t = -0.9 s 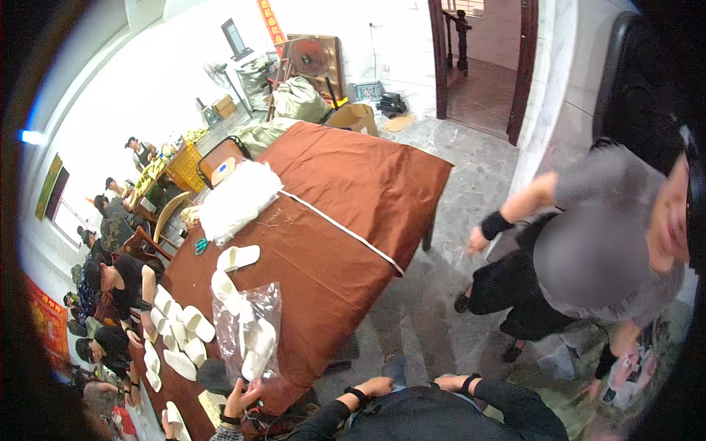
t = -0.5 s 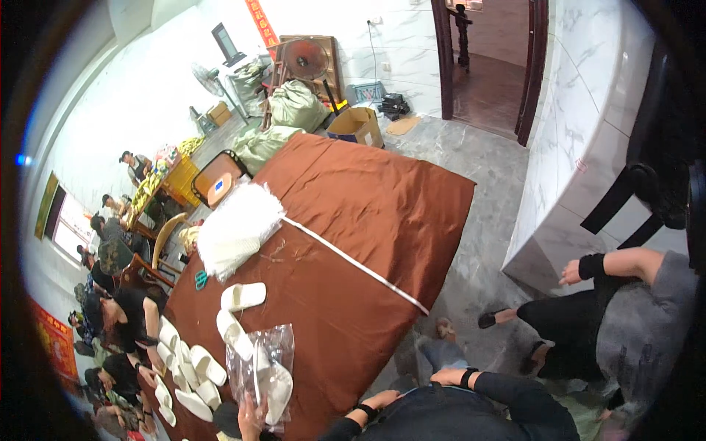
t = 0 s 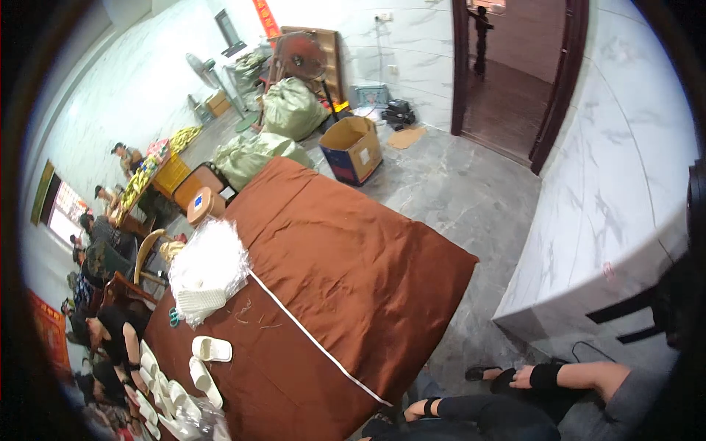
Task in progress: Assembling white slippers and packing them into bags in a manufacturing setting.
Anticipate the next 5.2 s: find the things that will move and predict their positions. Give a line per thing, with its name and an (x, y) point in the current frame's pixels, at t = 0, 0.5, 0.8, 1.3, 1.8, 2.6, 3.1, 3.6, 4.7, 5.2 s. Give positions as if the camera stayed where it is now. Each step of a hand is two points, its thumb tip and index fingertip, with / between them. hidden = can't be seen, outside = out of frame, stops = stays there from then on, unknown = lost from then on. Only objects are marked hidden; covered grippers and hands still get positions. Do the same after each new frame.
large green woven sack: hidden hidden hidden hidden outside outside outside (500, 428) outside (368, 237)
left hand: (379, 418)/(377, 424) (396, 439)/outside outside outside outside outside outside outside outside (183, 331)/(182, 321)
right hand: (469, 402)/(467, 403) (450, 385)/(450, 382) (418, 408)/(416, 408) outside outside/(392, 438) outside/(435, 440) (462, 440)/(492, 431) (494, 415)/(488, 415) outside/(557, 434) (512, 377)/(523, 361)

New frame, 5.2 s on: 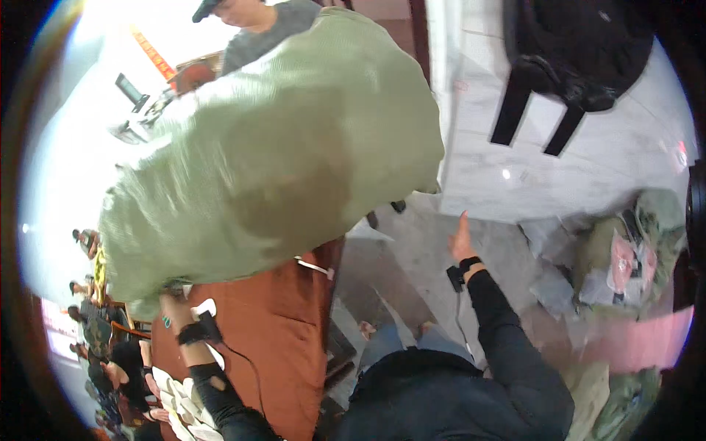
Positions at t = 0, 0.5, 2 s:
large green woven sack: (281, 160) (233, 206) (184, 224)
left hand: (168, 286)/(166, 280) (246, 307)/(255, 308) (220, 219)/(210, 212)
right hand: (457, 223)/(463, 212) (420, 154)/(419, 151) (256, 31)/(246, 18)

